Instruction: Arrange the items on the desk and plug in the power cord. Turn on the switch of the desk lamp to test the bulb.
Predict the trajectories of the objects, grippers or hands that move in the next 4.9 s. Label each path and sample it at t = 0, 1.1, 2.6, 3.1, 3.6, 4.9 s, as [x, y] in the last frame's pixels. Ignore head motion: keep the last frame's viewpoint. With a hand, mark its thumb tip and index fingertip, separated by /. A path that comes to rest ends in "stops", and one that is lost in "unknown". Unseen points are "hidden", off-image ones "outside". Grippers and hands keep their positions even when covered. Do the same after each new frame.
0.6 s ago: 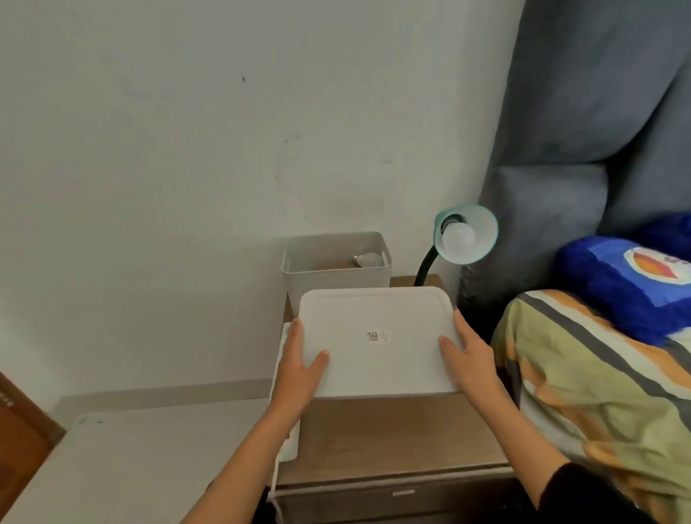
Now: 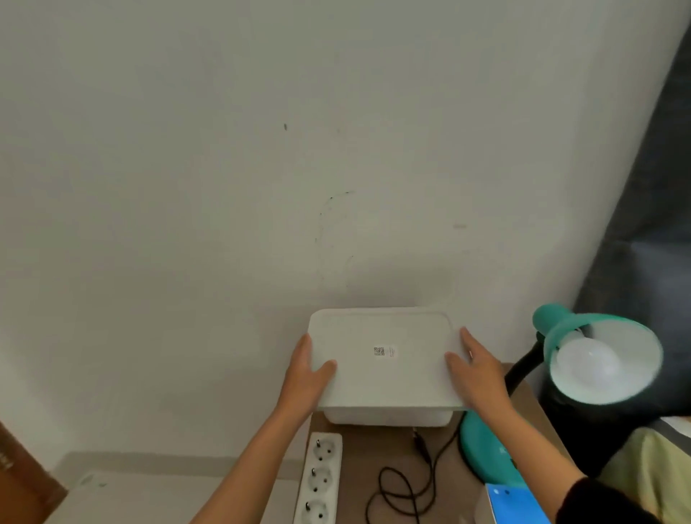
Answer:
white plastic box lid: [384, 357] [386, 340] stops
black power plug with cord: [420, 444] [420, 444] [356, 445] [328, 444] [324, 445] [328, 450]
left hand: [331, 359]/[310, 330] [336, 343]/[327, 334] [338, 508]/[305, 464] [338, 509]/[303, 465] [337, 510]/[304, 464] [634, 508]/[595, 461]
right hand: [447, 353]/[463, 328] [445, 347]/[445, 353] [357, 450]/[350, 436] [331, 442]/[323, 439] [325, 447]/[317, 443] [634, 491]/[623, 474]

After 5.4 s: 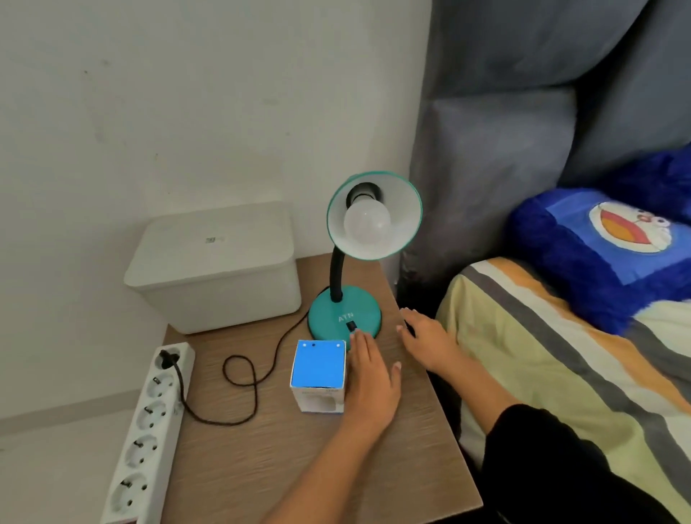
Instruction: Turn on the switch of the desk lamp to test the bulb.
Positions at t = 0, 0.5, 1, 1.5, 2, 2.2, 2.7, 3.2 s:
left hand: [394, 356]/[361, 326] [364, 352]/[329, 324] [367, 353]/[330, 324] [366, 353]/[327, 324] [368, 352]/[326, 322] stops
right hand: [395, 326]/[395, 310] [357, 320]/[376, 300] [352, 319]/[372, 299] [352, 319]/[371, 299] [351, 318]/[373, 295] [352, 317]/[374, 298] [349, 316]/[373, 301] [359, 316]/[370, 293]

